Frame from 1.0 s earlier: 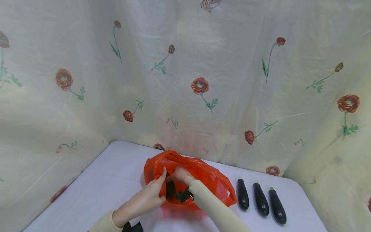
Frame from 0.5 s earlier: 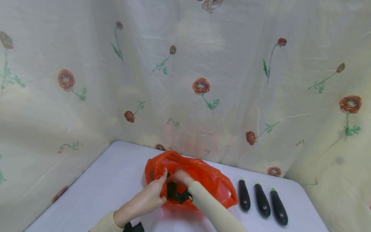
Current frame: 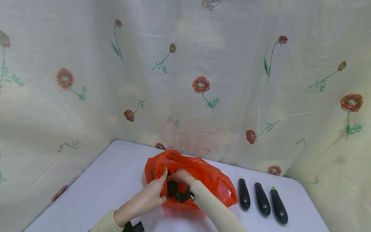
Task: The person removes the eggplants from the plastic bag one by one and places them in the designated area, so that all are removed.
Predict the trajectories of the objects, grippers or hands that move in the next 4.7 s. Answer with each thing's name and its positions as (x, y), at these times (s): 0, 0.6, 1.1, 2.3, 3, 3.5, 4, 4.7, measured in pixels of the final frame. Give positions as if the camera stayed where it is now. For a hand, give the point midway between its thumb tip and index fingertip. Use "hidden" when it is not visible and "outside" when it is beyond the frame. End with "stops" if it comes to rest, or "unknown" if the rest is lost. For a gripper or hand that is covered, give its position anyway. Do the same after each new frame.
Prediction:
dark purple eggplant with green stem: (172, 185) (174, 182) (175, 182) (182, 184) (189, 190) (195, 192) (203, 195) (220, 201)
right hand: (172, 173) (176, 173) (178, 172) (187, 177) (193, 182) (200, 183) (208, 185) (224, 192)

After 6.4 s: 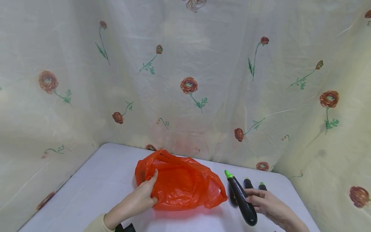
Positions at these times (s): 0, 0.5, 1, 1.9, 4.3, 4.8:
dark purple eggplant with green stem: (242, 199) (252, 197) (265, 195) (251, 213) (235, 223) (237, 222)
right hand: (245, 190) (255, 189) (266, 188) (253, 205) (245, 224) unknown

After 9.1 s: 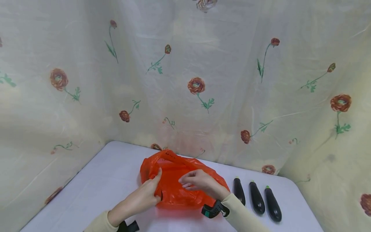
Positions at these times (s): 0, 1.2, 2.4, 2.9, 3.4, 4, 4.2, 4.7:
right hand: (185, 175) (170, 171) unknown

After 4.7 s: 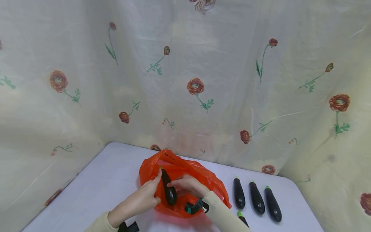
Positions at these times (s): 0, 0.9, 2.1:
dark purple eggplant with green stem: (169, 188) (179, 194) (206, 209)
right hand: (175, 180) (186, 187) (211, 200)

